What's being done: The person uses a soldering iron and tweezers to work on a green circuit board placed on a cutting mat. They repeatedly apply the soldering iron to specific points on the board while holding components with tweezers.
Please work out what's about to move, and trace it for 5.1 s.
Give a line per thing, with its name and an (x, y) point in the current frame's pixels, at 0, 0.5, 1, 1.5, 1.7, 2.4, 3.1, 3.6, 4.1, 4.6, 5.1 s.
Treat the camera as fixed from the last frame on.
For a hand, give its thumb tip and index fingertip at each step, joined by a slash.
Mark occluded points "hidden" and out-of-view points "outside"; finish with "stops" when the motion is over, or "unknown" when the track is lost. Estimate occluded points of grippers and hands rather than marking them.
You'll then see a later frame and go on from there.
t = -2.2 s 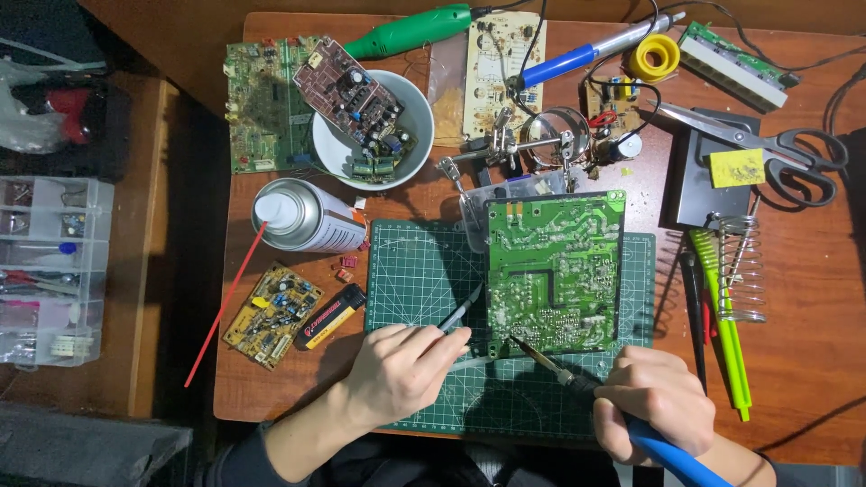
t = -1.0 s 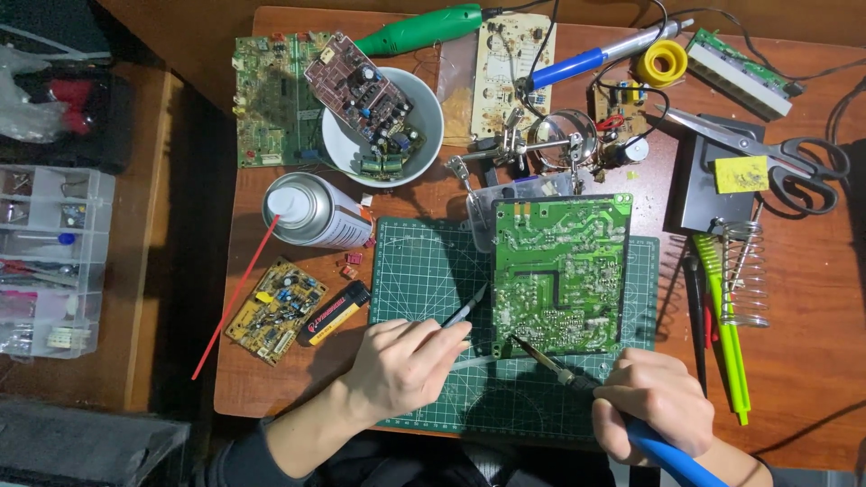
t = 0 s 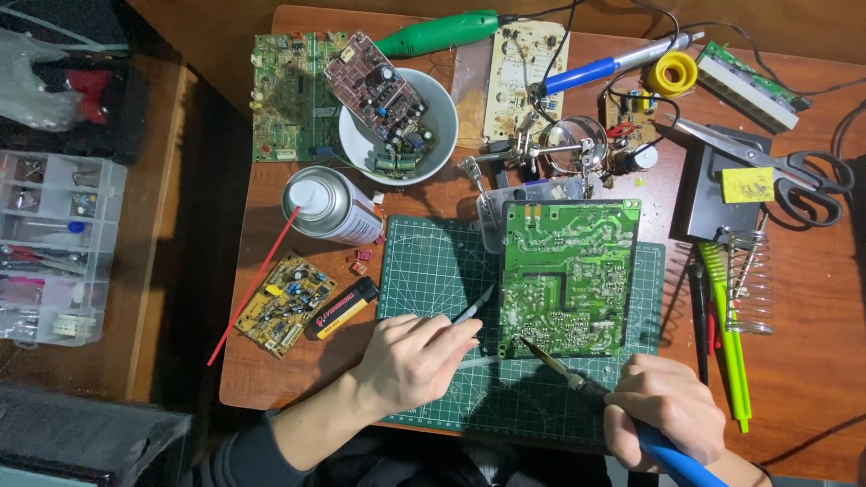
black curved tweezers: (465, 315) (465, 314) (468, 314) (478, 333) stops

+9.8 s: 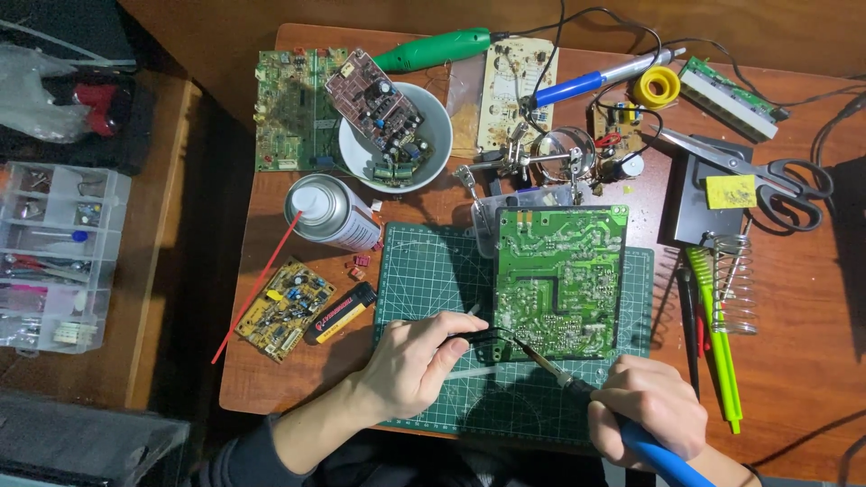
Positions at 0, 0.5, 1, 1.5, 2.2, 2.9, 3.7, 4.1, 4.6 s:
black curved tweezers: (471, 335) (471, 336) (472, 335) (471, 335) (471, 335) (471, 335) (453, 324) stops
left hand: (461, 341)/(481, 326) (462, 342)/(480, 326) (461, 341)/(479, 324) (461, 342)/(479, 326) (460, 342)/(479, 327) (460, 342)/(480, 326) (450, 334)/(460, 320) stops

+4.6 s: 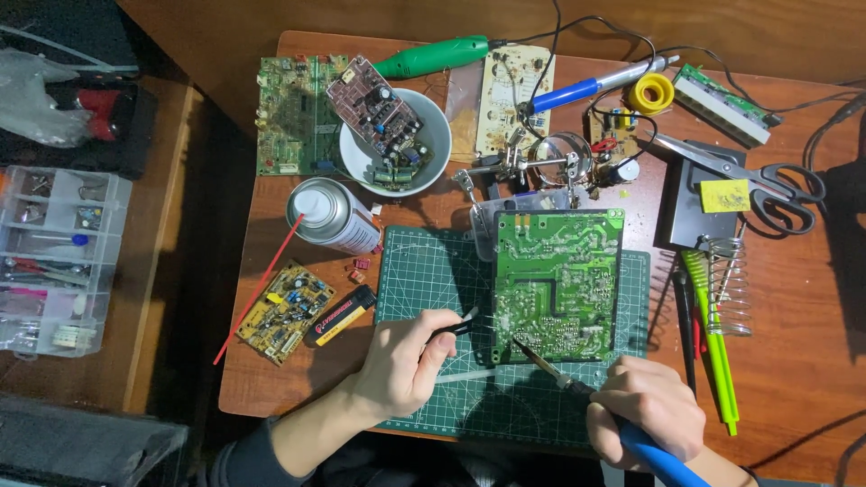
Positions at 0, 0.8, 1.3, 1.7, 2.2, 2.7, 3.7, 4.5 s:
black curved tweezers: (452, 329) (451, 328) (449, 327) (448, 329) (473, 343) stops
left hand: (446, 339)/(459, 324) (450, 340)/(461, 323) (448, 338)/(461, 325) (455, 337)/(464, 322) (468, 351)/(483, 333) stops
right hand: (593, 402)/(591, 411) (592, 396)/(594, 407) (602, 418)/(603, 431) (594, 431)/(588, 422) (578, 424)/(581, 411) (585, 432)/(586, 414) (588, 428)/(586, 413) (582, 419)/(584, 411)

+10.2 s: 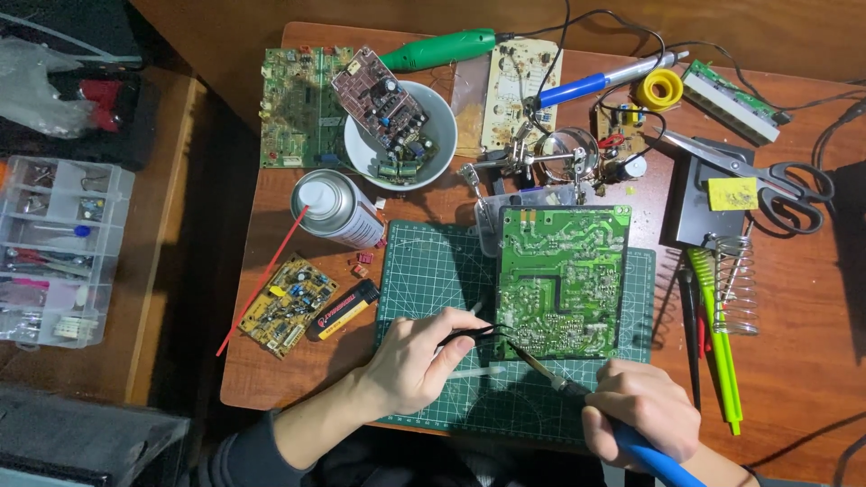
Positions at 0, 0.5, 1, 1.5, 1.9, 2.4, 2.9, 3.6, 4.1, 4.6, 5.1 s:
right hand: (586, 403)/(585, 408) (581, 401)/(582, 410) (583, 408)/(585, 407) (583, 419)/(584, 407) (580, 415)/(580, 408) (582, 413)/(582, 408) (582, 411)/(581, 409) (578, 423)/(578, 412) stops

